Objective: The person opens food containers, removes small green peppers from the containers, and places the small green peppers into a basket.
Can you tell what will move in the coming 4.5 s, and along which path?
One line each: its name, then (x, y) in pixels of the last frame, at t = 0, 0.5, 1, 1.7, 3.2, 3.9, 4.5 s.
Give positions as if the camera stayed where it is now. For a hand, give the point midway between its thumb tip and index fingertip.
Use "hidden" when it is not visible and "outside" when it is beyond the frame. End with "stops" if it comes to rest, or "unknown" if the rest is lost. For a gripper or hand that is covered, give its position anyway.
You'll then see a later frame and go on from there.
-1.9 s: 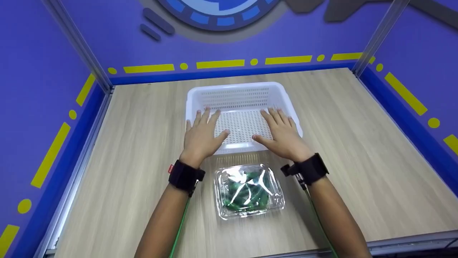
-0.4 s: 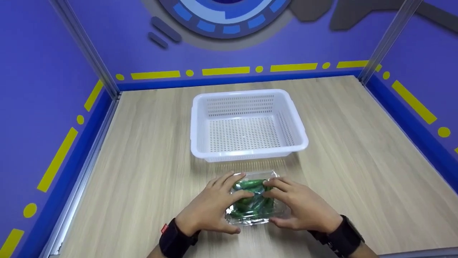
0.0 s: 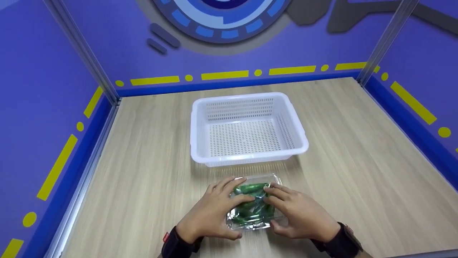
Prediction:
left hand: (251, 219) (250, 219) (250, 219) (247, 219) (239, 217) (241, 219) (248, 215)

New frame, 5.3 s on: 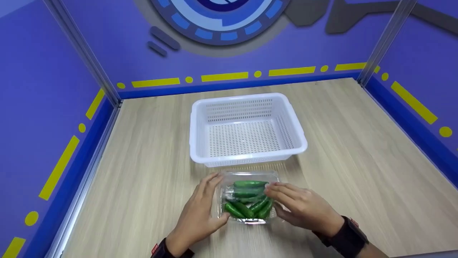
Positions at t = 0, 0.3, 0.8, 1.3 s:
left hand: (229, 197) (227, 206) (227, 215) (233, 217)
right hand: (272, 200) (275, 186) (275, 172) (277, 162)

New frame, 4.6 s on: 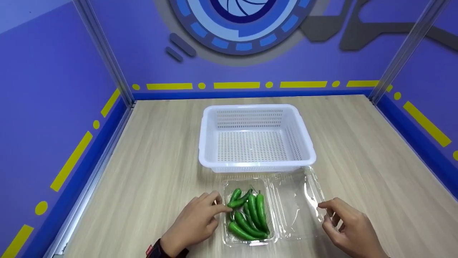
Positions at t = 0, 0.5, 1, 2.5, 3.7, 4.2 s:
left hand: (225, 216) (224, 212) (225, 212) (225, 170) (227, 172) (228, 172)
right hand: (324, 215) (319, 219) (310, 227) (263, 226) (258, 217) (254, 212)

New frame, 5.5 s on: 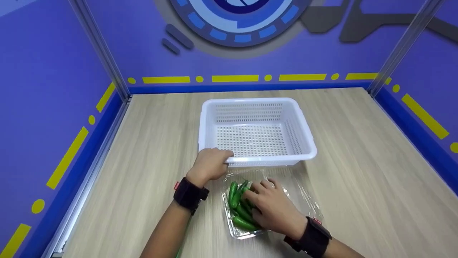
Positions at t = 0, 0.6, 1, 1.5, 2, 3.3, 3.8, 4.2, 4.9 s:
small green pepper with thin stem: hidden (248, 195) (248, 192) (250, 191) (250, 185) (270, 142) (273, 135) stops
small curved green pepper: hidden (248, 201) (248, 199) (248, 201) (251, 194) (267, 190) stops
left hand: (229, 165) (230, 166) (230, 166) (230, 167) (231, 167) (231, 167) (230, 163) (216, 139) (204, 142)
right hand: (253, 206) (249, 202) (247, 197) (248, 194) (251, 188) (272, 146) (276, 140) (279, 137) (280, 135)

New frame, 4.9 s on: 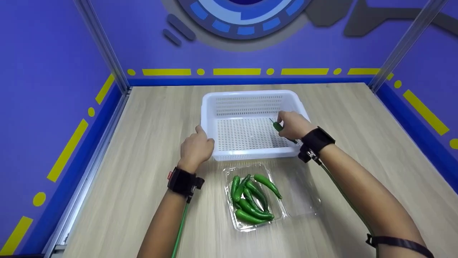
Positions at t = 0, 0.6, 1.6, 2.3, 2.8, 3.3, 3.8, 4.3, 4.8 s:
small green pepper with thin stem: (278, 128) (279, 119) (269, 118) (266, 122) (266, 122) (271, 122) stops
right hand: (283, 130) (282, 122) (276, 121) (270, 123) (275, 126) (269, 115) (257, 129) (255, 168) (254, 176)

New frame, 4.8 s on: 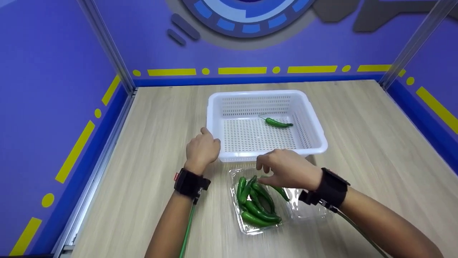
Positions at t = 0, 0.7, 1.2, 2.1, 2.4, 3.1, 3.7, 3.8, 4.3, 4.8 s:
small curved green pepper: (279, 190) (279, 190) (279, 190) hidden hidden hidden (262, 186) (262, 186) (267, 182) (272, 181)
right hand: (261, 179) (260, 181) (258, 183) (263, 190) (266, 189) (265, 190) (261, 190) (262, 190) (266, 188) (267, 187)

